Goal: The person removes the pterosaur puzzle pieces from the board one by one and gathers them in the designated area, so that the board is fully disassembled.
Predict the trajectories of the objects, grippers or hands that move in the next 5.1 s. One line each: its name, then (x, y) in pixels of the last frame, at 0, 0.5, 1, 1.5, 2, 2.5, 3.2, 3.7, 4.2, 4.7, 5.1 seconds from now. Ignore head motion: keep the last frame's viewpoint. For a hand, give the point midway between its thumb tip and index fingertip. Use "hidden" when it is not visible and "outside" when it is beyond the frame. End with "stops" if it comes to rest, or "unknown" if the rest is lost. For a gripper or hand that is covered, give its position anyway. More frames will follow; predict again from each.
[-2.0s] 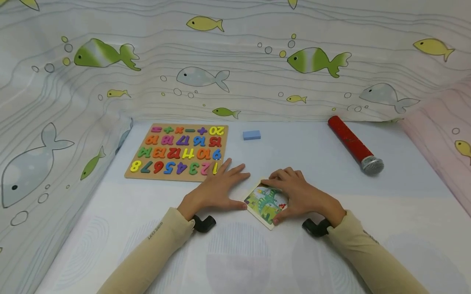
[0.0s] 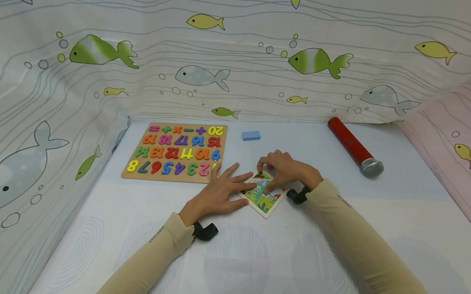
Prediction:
right hand: (258, 184) (259, 182) (258, 179) (258, 180) (259, 180) (259, 179) (256, 178) (252, 178) stops

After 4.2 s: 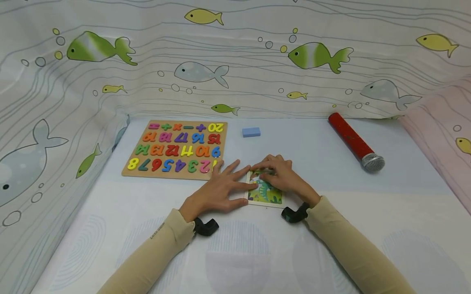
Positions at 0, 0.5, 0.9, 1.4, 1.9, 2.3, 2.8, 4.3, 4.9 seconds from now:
brown and green corner puzzle piece: (255, 176) (254, 175) (255, 173) (275, 148) (278, 146) (278, 143) (278, 141) (277, 136) (277, 136)
right hand: (251, 174) (250, 174) (251, 171) (272, 148) (275, 143) (273, 147) (272, 145) (277, 144) (261, 177)

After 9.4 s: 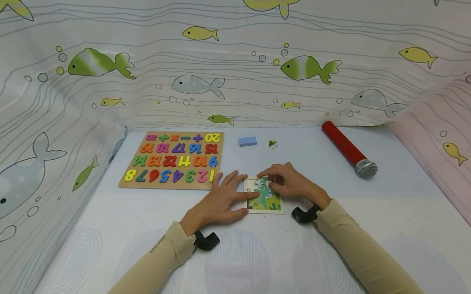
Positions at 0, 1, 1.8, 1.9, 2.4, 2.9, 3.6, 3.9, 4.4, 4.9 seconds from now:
white and teal edge puzzle piece: (262, 183) (284, 161) (289, 147) stops
right hand: (260, 181) (283, 160) (287, 147) (287, 146) (287, 145) (287, 145) (290, 142) (283, 157) (267, 189) (267, 193)

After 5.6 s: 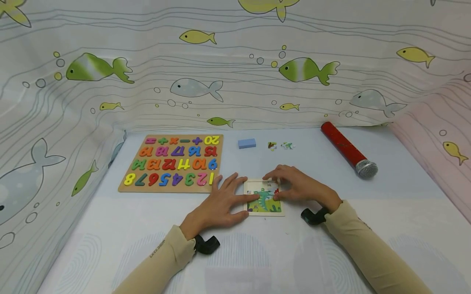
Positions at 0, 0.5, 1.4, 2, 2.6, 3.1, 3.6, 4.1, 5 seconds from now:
pale blue and red corner puzzle piece: (274, 187) (273, 187) (273, 186) (286, 171) (301, 157) (305, 150) stops
right hand: (265, 191) (267, 188) (268, 187) (282, 172) (297, 157) (302, 150) (301, 147) (299, 148) (301, 144)

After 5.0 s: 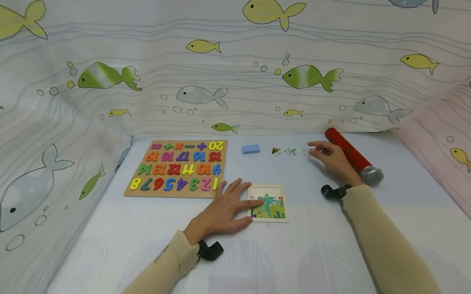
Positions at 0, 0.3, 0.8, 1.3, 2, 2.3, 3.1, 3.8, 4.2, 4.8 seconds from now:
pale blue and green edge puzzle piece: hidden hidden (256, 200) (258, 201) (257, 201) (257, 201) (258, 200) (257, 198) (262, 189) (276, 171)
left hand: (254, 211) (254, 210) (253, 210) (249, 202) (250, 200) unknown
right hand: (305, 149) (289, 161) (260, 195) (257, 201) (256, 201) (256, 201) (257, 200) (255, 196) (260, 187) (275, 168)

